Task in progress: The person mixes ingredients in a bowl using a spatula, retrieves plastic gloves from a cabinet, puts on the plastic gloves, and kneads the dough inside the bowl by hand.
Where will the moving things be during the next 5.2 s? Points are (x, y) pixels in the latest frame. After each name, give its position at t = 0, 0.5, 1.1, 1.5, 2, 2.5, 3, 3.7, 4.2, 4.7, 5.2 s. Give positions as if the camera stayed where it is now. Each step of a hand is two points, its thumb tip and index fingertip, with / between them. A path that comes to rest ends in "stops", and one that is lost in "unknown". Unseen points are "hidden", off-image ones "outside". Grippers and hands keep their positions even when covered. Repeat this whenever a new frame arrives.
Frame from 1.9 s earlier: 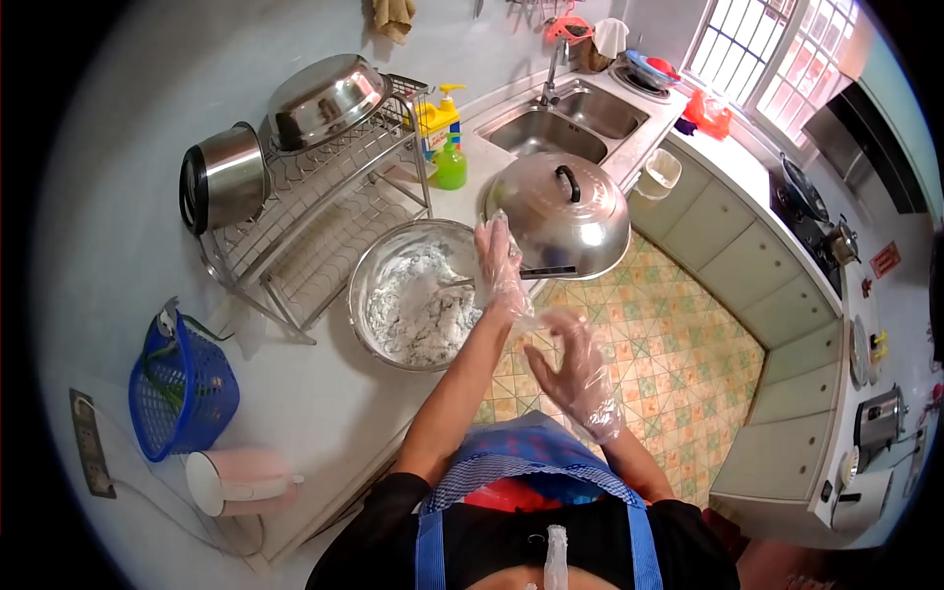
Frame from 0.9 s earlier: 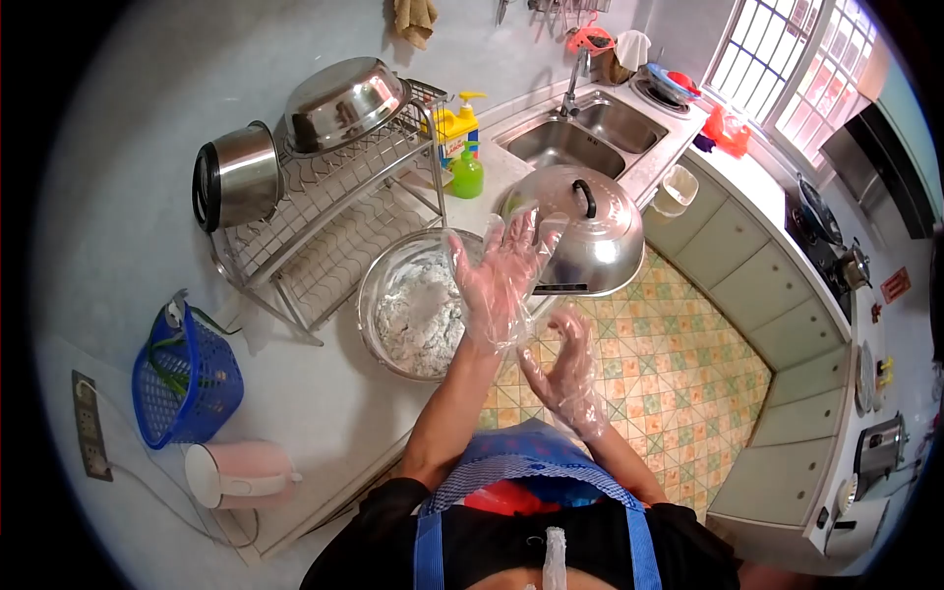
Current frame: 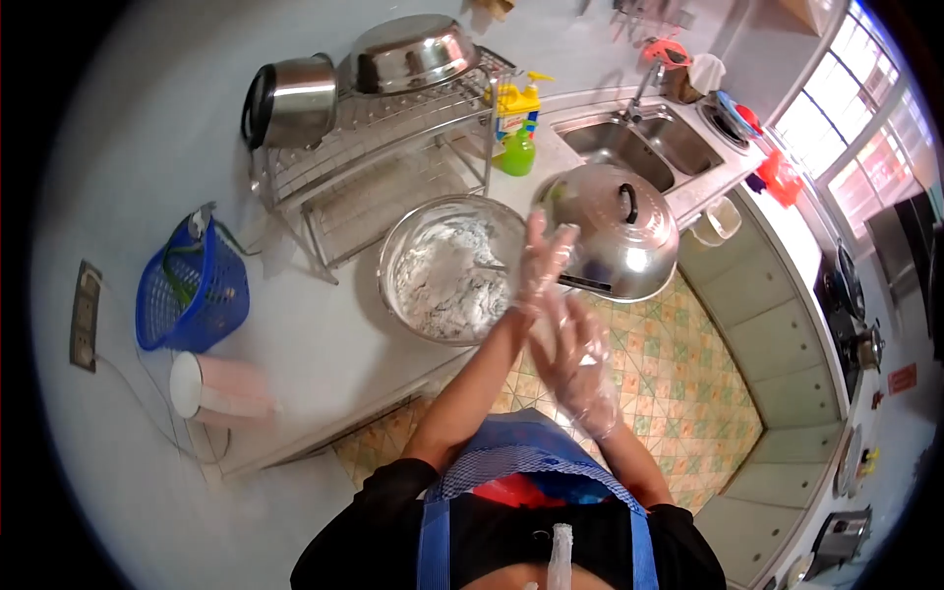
left hand: (571, 228)/(546, 210) (593, 271)/(577, 251) (487, 234)/(531, 213) (541, 252)/(572, 227) (542, 241)/(576, 224) (529, 262)/(570, 250) (646, 304)/(659, 287) (564, 310)/(557, 303) (571, 322)/(565, 317) (443, 387)/(441, 365) (277, 421)/(280, 410)
right hand: (537, 337)/(546, 301) (569, 332)/(563, 315) (559, 401)/(569, 373) (597, 364)/(606, 336) (580, 394)/(576, 384) (565, 393)/(562, 359) (535, 432)/(519, 412) (559, 395)/(555, 378) (554, 372)/(546, 366) (431, 465)/(426, 465) (369, 396)/(378, 404)

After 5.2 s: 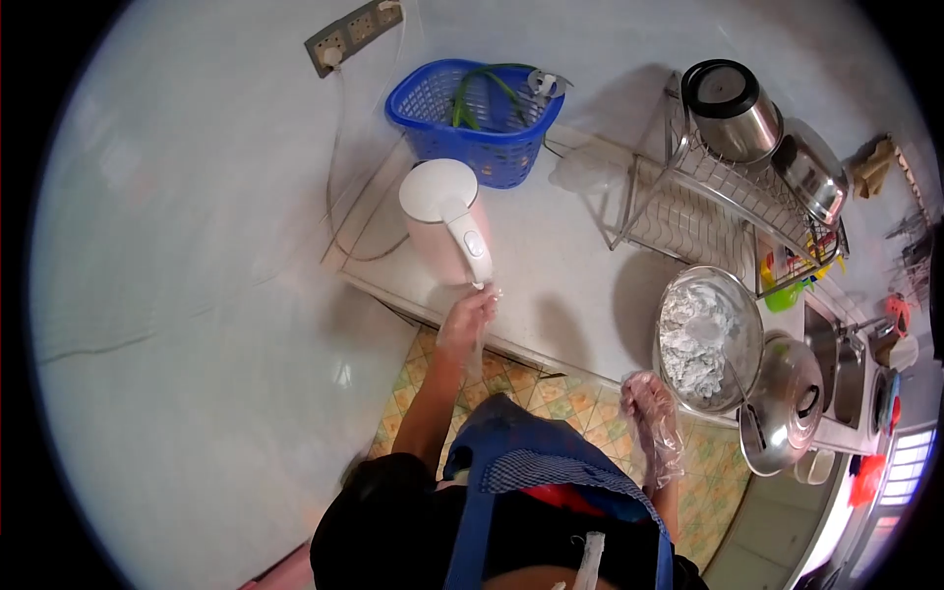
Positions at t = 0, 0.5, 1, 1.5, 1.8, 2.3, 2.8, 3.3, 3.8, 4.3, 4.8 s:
metal spatula with black handle: (733, 375) (733, 375) (733, 375) (733, 375) (733, 375) (733, 375) (733, 375) (733, 375) (733, 375) (732, 368) (751, 392)
left hand: (483, 299)/(492, 293) (590, 289)/(593, 268) (634, 277)/(633, 248) (648, 289)/(648, 249) (654, 267)/(636, 219) (653, 249)/(629, 201) (577, 217)/(607, 206) (583, 208)/(608, 190) (633, 243)/(673, 234) (670, 298)/(670, 291) (711, 331)/(704, 314)
right hand: (637, 382)/(631, 391) (578, 362)/(593, 347) (593, 356)/(624, 332) (622, 334)/(624, 317) (553, 403)/(560, 383) (604, 342)/(608, 317) (553, 388)/(547, 366) (582, 350)/(586, 330) (610, 367)/(618, 343) (739, 375)/(735, 376) (755, 397)/(744, 393)

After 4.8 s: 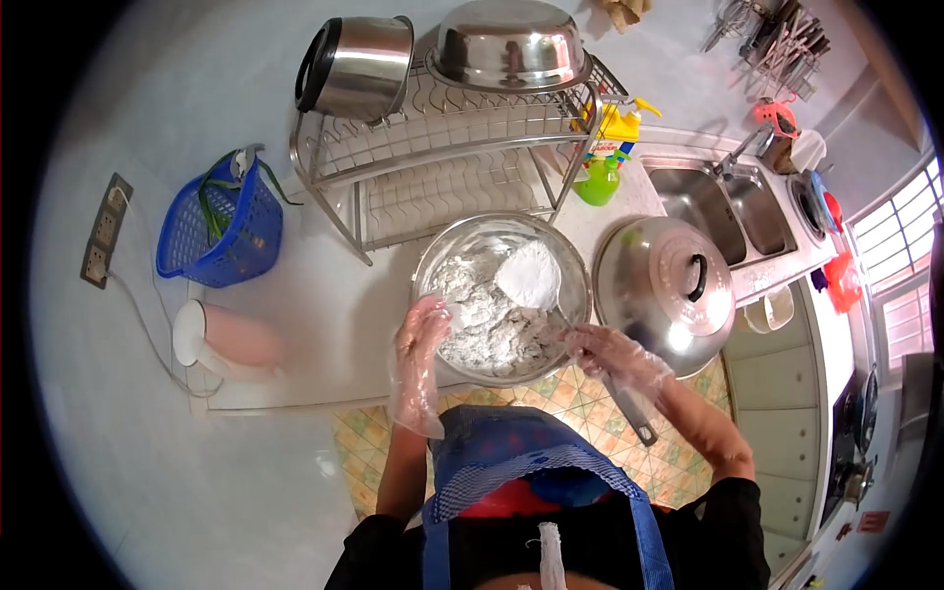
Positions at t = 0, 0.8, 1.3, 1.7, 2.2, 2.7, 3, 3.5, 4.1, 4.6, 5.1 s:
metal spatula with black handle: (572, 333) (543, 358) (536, 361) (530, 363) (546, 358) (548, 350) (558, 352) (555, 350) (547, 360) (549, 371) (605, 398)
left hand: (439, 316)/(434, 298) (500, 287)/(508, 274) (532, 301)/(540, 265) (513, 272)/(529, 262) (512, 287)/(525, 267) (486, 280)/(505, 279) (487, 295)/(502, 288) (498, 283)/(511, 280) (501, 277)/(509, 282) (474, 269)/(483, 267) (487, 299)/(494, 287)
right hand: (577, 340)/(561, 340) (549, 374)/(531, 370) (541, 379)/(527, 376) (532, 387)/(521, 378) (554, 386)/(555, 366) (555, 386)/(559, 355) (573, 390)/(575, 347) (582, 383)/(569, 339) (573, 399)/(560, 353) (591, 423)/(593, 399) (609, 456)/(592, 450)

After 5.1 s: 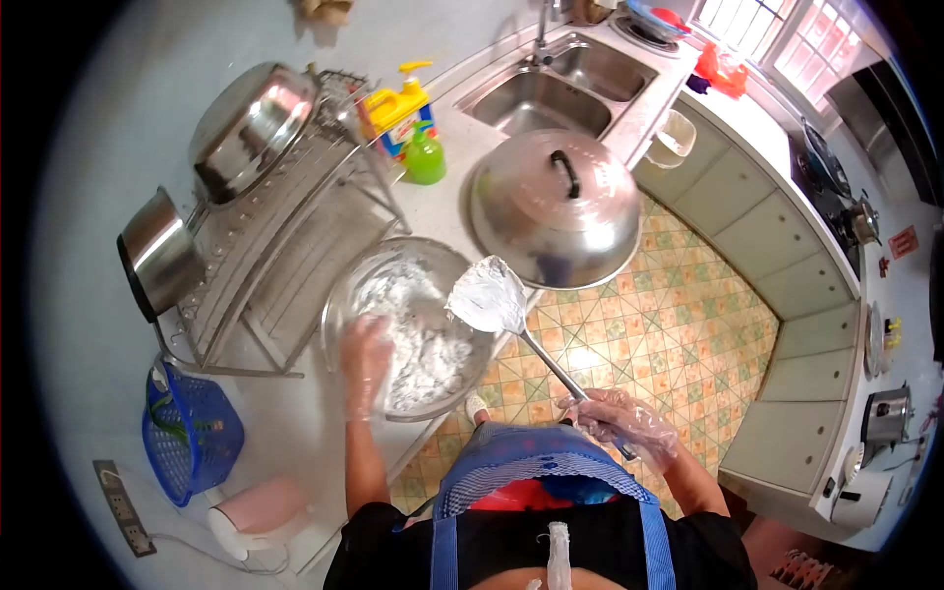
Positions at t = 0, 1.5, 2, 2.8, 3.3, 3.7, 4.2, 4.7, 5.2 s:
metal spatula with black handle: (543, 355) (814, 194) (841, 171) hidden hidden hidden hidden hidden hidden
steel mixing bowl of floury dough: (409, 327) (409, 327) (409, 327) (409, 327) (409, 327) (409, 327) (409, 327) (395, 313) (404, 313)
left hand: (389, 344)/(388, 329) (774, 151)/(773, 149) (754, 159)/(750, 156) (749, 208)/(742, 197) (638, 368)/(624, 351) (367, 380)/(361, 364) (355, 327)/(346, 315) (356, 332)/(350, 312) (363, 336)/(364, 325)
right hand: (585, 404)/(568, 406) (826, 218)/(814, 215) (842, 170)/(839, 170) (790, 179)/(786, 179) (671, 234)/(667, 241) (503, 313)/(476, 304) (472, 328)/(426, 301) (428, 360)/(404, 324) (420, 237)/(408, 224)

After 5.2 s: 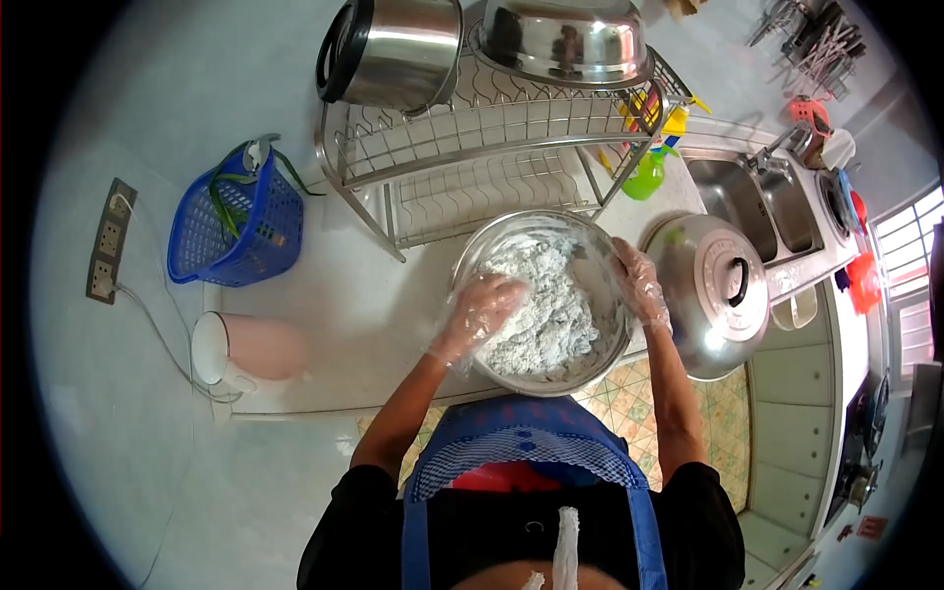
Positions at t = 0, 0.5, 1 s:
left hand: (514, 305)/(524, 297) (472, 264)/(484, 233) (459, 257)/(466, 233)
right hand: (616, 259)/(615, 241) (550, 276)/(561, 250) (523, 327)/(515, 298)

